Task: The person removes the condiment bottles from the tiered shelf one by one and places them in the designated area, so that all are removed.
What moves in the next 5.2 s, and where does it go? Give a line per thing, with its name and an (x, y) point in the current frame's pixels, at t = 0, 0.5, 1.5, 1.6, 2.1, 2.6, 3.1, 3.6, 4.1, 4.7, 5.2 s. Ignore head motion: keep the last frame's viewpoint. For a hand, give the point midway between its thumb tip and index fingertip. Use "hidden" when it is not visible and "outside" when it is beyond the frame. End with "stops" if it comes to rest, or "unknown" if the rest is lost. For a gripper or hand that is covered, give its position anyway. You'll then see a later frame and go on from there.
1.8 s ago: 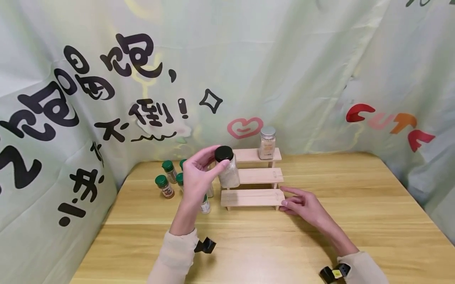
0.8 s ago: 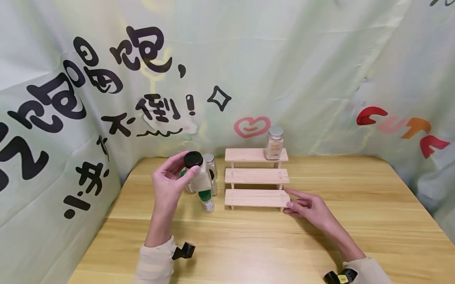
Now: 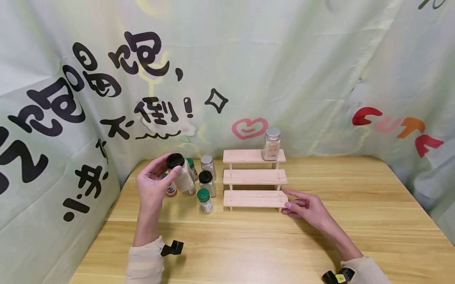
large black-lidded bottle of white seasoning: (181, 174) (175, 177) (179, 194) (180, 195) (181, 198) stops
left hand: (177, 163) (172, 167) (176, 183) (177, 185) (179, 189) (179, 190) (180, 185) (177, 174) (183, 173) (199, 174) (210, 173)

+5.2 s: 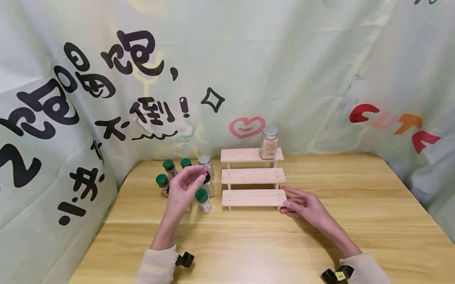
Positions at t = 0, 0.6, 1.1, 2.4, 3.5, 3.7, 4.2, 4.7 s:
silver-lidded jar of pinkish seasoning: (269, 144) (269, 144) (269, 144) (269, 144) (260, 154) (256, 163) (243, 177) (234, 181)
left hand: (207, 173) (233, 159) (251, 144) (275, 131) (263, 142) (260, 150) (246, 166) (236, 171)

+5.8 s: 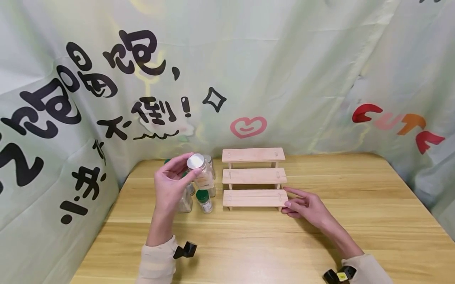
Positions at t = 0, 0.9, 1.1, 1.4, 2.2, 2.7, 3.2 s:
silver-lidded jar of pinkish seasoning: (200, 172) (172, 178) (166, 180) (158, 183) (147, 189) (152, 196) (157, 201)
left hand: (199, 164) (168, 169) (160, 173) (152, 176) (142, 182) (148, 189) (153, 195)

